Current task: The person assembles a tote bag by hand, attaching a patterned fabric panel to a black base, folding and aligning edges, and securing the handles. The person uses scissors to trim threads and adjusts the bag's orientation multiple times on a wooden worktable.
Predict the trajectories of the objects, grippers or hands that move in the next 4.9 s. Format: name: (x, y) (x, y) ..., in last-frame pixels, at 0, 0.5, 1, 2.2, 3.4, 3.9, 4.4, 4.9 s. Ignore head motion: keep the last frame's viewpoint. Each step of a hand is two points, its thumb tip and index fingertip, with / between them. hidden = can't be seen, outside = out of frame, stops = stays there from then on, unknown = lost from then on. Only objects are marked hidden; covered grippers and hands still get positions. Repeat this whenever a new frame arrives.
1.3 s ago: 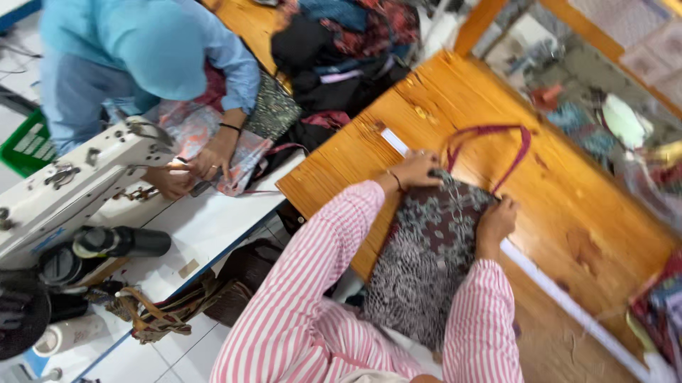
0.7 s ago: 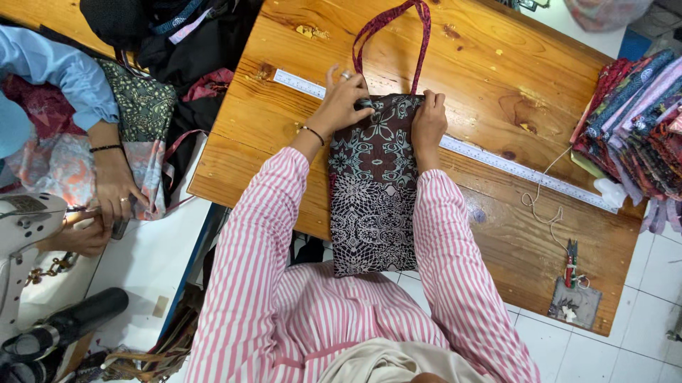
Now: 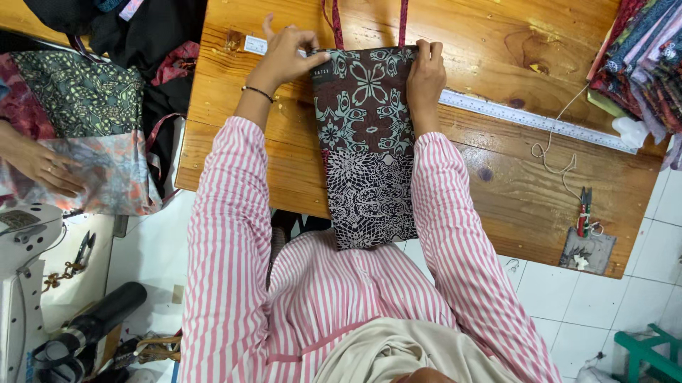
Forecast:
brown and black patterned tote bag with red handles: (368, 147) (371, 140) (395, 33) outside hidden hidden hidden hidden
black inside-out tote bag with lilac handles: (133, 30) (133, 30) (133, 30) (133, 30) outside hidden (369, 224) (359, 180)
left hand: (338, 57)/(322, 50) (328, 125)/(330, 121) (313, 19)/(309, 36) (268, 171)/(255, 148) (136, 23)/(118, 5) (319, 159)/(320, 157) (207, 144)/(196, 122) (269, 191)/(258, 167)
right hand: (419, 47)/(419, 33) (419, 113)/(423, 106) (479, 33)/(469, 42) outside (391, 165)/(402, 138) (377, 152)/(401, 115) (499, 117)/(546, 65) (411, 160)/(420, 148)

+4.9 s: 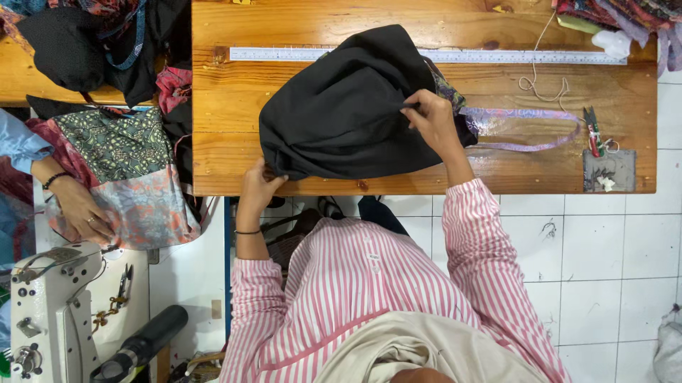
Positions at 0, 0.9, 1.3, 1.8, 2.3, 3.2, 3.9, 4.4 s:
black inside-out tote bag with lilac handles: (354, 109) (566, 285) (551, 370) (492, 357) (445, 324) (465, 296) (471, 297) (498, 318)
left hand: (286, 177)/(272, 159) (389, 194)/(384, 200) (454, 248)/(450, 246) (423, 248)/(417, 250) (383, 250)/(388, 247) (396, 244)/(393, 237) (405, 252)/(406, 261) (423, 255)/(422, 255)
right hand: (402, 110)/(408, 97) outside/(680, 193) (462, 257)/(473, 264) (438, 253)/(443, 262) (405, 240)/(410, 238) (395, 266)/(400, 265) (422, 239)/(426, 240) (430, 256)/(439, 259)

